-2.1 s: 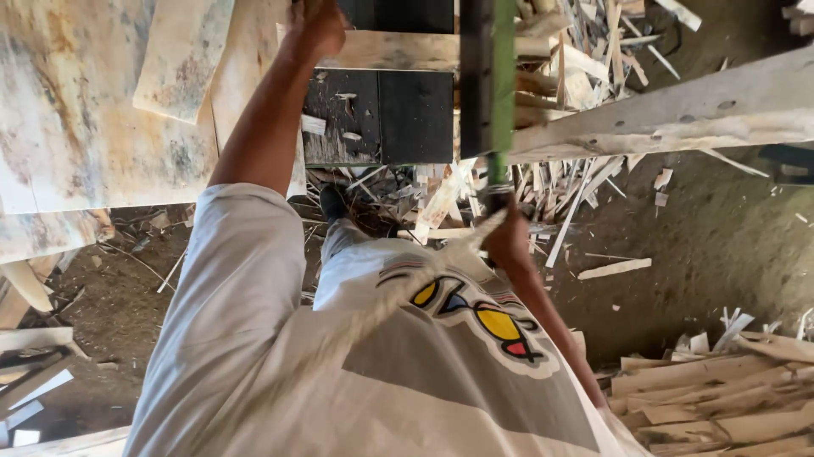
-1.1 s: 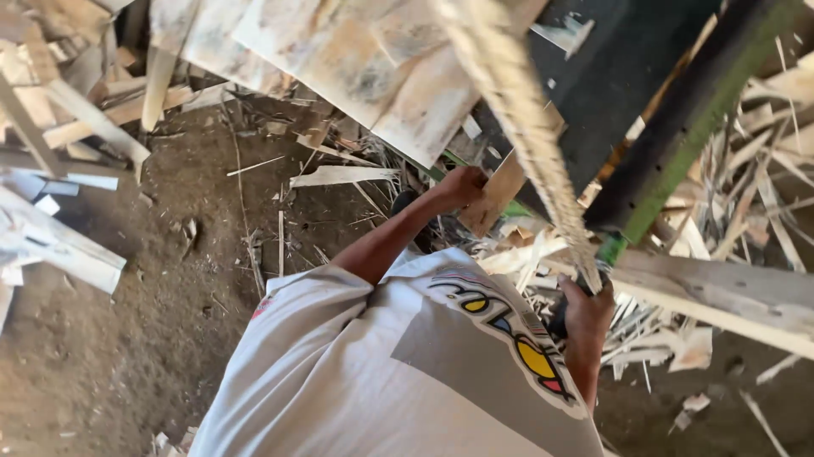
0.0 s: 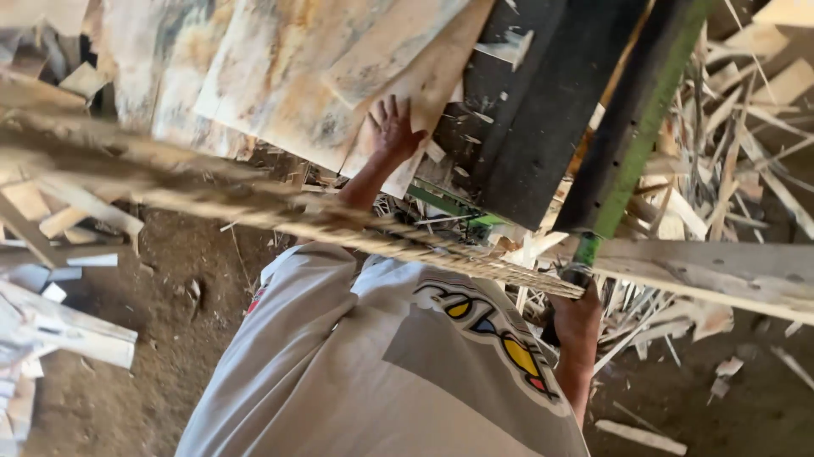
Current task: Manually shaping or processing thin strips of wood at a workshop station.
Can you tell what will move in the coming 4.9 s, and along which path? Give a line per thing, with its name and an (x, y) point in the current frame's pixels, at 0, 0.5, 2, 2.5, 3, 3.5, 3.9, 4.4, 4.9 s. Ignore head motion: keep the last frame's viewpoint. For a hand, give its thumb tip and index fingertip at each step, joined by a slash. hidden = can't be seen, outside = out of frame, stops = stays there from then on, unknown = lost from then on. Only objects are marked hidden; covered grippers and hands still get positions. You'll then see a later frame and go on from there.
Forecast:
gray-stained narrow veneer strip: (394, 48) (411, 23) (551, 115) (556, 103) (553, 99) (551, 120) (555, 128) (549, 131) (546, 136)
green cutter blade lever: (636, 127) (631, 132) (604, 164) (607, 157) (610, 155) (614, 162) (605, 164) (595, 165) (564, 174)
left hand: (427, 134)/(407, 95) (389, 84)/(354, 46) (512, 168)/(504, 128) (526, 180)/(509, 130) (519, 167)/(508, 141) (497, 151)/(497, 122) (515, 152)/(516, 126) (514, 145)/(517, 121) (516, 145)/(517, 124)
right hand: (551, 285)/(565, 276) (546, 282)/(557, 280) (539, 265)/(558, 259) (538, 264)/(556, 260) (540, 263)/(558, 259) (543, 264)/(561, 257) (545, 271)/(570, 254) (544, 270)/(558, 255) (515, 270)/(523, 265)

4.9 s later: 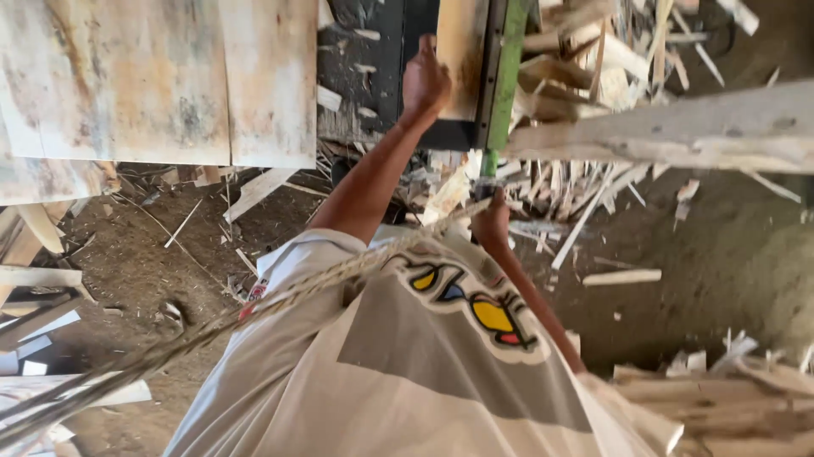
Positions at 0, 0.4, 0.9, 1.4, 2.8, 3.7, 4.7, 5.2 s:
gray-stained narrow veneer strip: (463, 51) (416, 6) outside outside (436, 39) (455, 42) (414, 38) (382, 36)
green cutter blade lever: (504, 79) (508, 57) (516, 45) (521, 50) (519, 57) (497, 64) (491, 58) (499, 67)
left hand: (441, 64)/(433, 38) (418, 66)/(389, 24) (440, 74)/(413, 49) (413, 61)/(414, 41) (421, 77)/(409, 37) (427, 36)/outside (391, 65)/(399, 41) (292, 30)/(316, 3)
right hand: (484, 203)/(491, 193) (480, 204)/(491, 193) (480, 204)/(498, 192) (488, 204)/(503, 192) (487, 200)/(498, 195) (473, 195)/(496, 170) (469, 209)/(485, 194) (476, 211)/(492, 192)

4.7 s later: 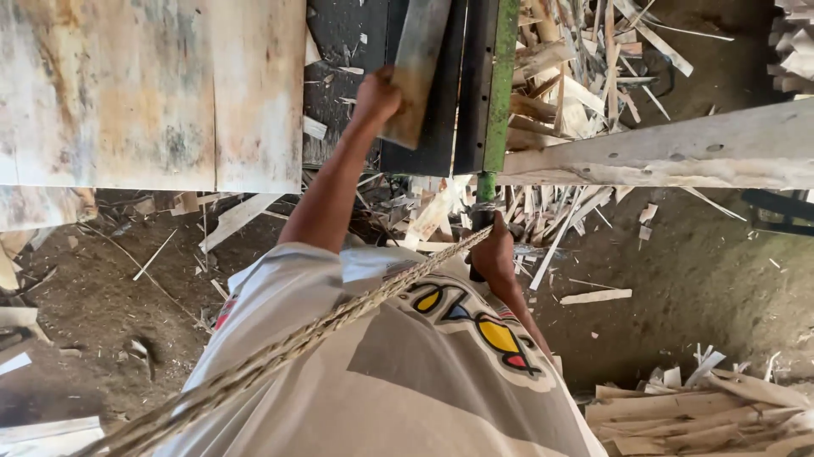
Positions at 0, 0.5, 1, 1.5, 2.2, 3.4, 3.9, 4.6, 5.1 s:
gray-stained narrow veneer strip: (416, 66) (388, 63) (375, 37) (358, 59) (373, 109) hidden hidden hidden hidden
green cutter blade lever: (491, 89) (498, 97) (492, 79) (489, 83) (472, 52) stops
wide stained veneer sheet: (153, 91) (153, 91) (153, 91) (153, 91) (153, 91) (153, 91) outside outside outside
left hand: (392, 89)/(401, 68) (301, 51)/(327, 28) (313, 3)/outside (307, 96)/(306, 76) (372, 156)/(365, 134) (21, 256)/(21, 239) (8, 157)/outside (10, 150)/(16, 136) outside/(4, 140)
right hand: (465, 229)/(480, 215) (473, 231)/(489, 213) (486, 235)/(495, 202) (461, 216)/(478, 204) (412, 196)/(407, 180) (98, 264)/(91, 241) (150, 191)/(138, 156) (223, 185)/(244, 161) (285, 163)/(312, 154)

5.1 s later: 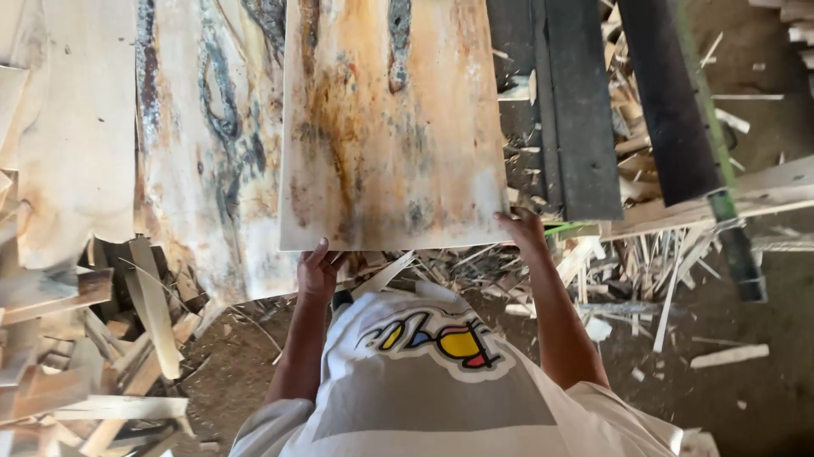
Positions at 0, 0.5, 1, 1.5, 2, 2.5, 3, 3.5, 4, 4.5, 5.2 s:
green cutter blade lever: (677, 108) (677, 108) (677, 108) (677, 108) (677, 108) (677, 108) (674, 77) (677, 68) (671, 67) (623, 92) (607, 109)
wide stained veneer sheet: (392, 121) (419, 106) (430, 86) (470, 119) (493, 126) (487, 142) (474, 150) (489, 145) (497, 140) (477, 154) (472, 139)
left hand: (323, 240)/(329, 232) (373, 222)/(367, 214) (414, 246)/(418, 239) (443, 246)/(446, 244) (508, 257)/(516, 258) (505, 284)/(505, 274) (513, 274)/(513, 283) (531, 280)/(532, 272) (518, 294)/(519, 271) (513, 245)/(508, 242) (509, 199)/(500, 192)
right hand: (495, 217)/(505, 211) (508, 165)/(528, 147) (519, 200)/(529, 196) (551, 202)/(542, 182) (564, 229)/(562, 214) (640, 212)/(625, 204) (701, 230)/(688, 203) (707, 224)/(697, 201) (699, 236)/(695, 209) (644, 252)/(649, 214) (612, 261)/(615, 242)

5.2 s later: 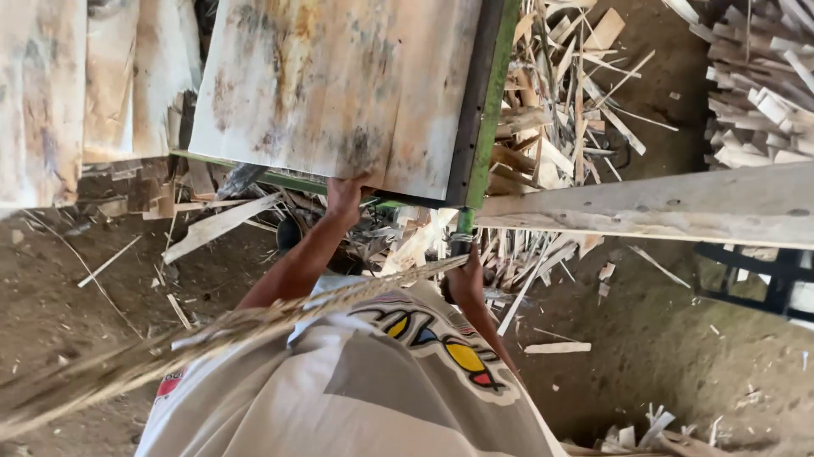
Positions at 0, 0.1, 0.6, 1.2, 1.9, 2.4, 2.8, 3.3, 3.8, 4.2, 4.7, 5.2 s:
green cutter blade lever: (485, 108) (485, 105) (530, 106) (545, 96) (582, 108) (624, 107) (612, 107) (546, 101) (573, 115) (595, 130) (532, 112) (493, 107)
wide stained veneer sheet: (337, 91) (332, 92) (346, 87) (367, 108) (365, 61) (360, 60) (357, 109) (350, 98) (338, 81) (331, 79) (333, 102) (326, 102)
left hand: (370, 174)/(365, 163) (368, 173)/(365, 167) (351, 180)/(342, 167) (338, 251)/(334, 242) (328, 226)/(331, 224) (333, 253)/(326, 241) (330, 270)/(327, 260) (325, 265)/(328, 259) (309, 254)/(309, 244) (312, 259)/(310, 248) (325, 255)/(329, 251) (340, 209)/(341, 205)
right hand: (449, 264)/(457, 246) (454, 266)/(462, 248) (508, 268)/(507, 259) (499, 263)/(502, 249) (479, 260)/(489, 232) (492, 270)/(504, 231) (523, 282)/(519, 255) (486, 274)/(488, 247) (451, 271)/(468, 233) (455, 276)/(477, 238) (441, 271)/(458, 244) (447, 278)/(453, 256)

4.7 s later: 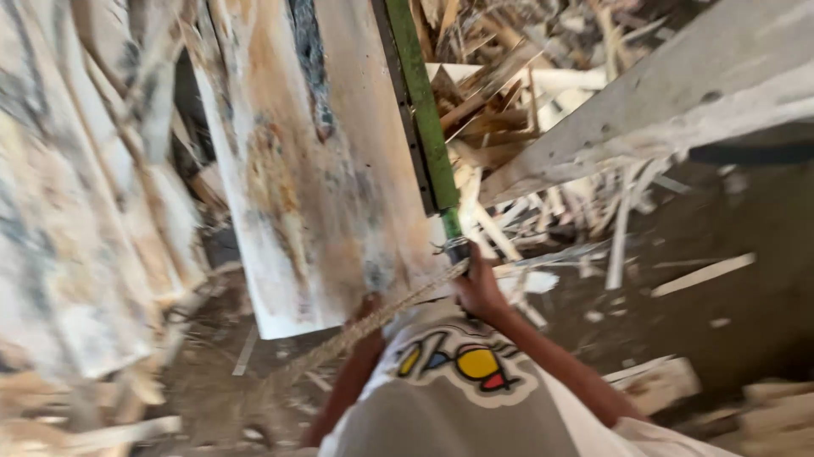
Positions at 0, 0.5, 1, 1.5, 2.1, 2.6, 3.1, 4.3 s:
green cutter blade lever: (418, 112) (306, 158) (370, 141) (440, 118) (399, 157) (415, 132) (404, 103) (404, 103)
wide stained veneer sheet: (318, 165) (311, 169) (304, 138) (285, 121) (305, 177) (291, 142) (311, 138) (320, 111)
left hand: (366, 297)/(370, 292) (361, 252)/(363, 248) (352, 234)/(347, 230) (336, 232)/(338, 227) (352, 237)/(349, 234) (330, 236)/(336, 241) (334, 255)/(347, 249) (251, 211)/(244, 197)
right hand: (455, 279)/(464, 245) (450, 288)/(452, 262) (433, 276)/(440, 254) (424, 271)/(436, 238) (436, 274)/(447, 250) (449, 244)/(445, 225) (440, 200)/(439, 197) (404, 184)/(395, 163)

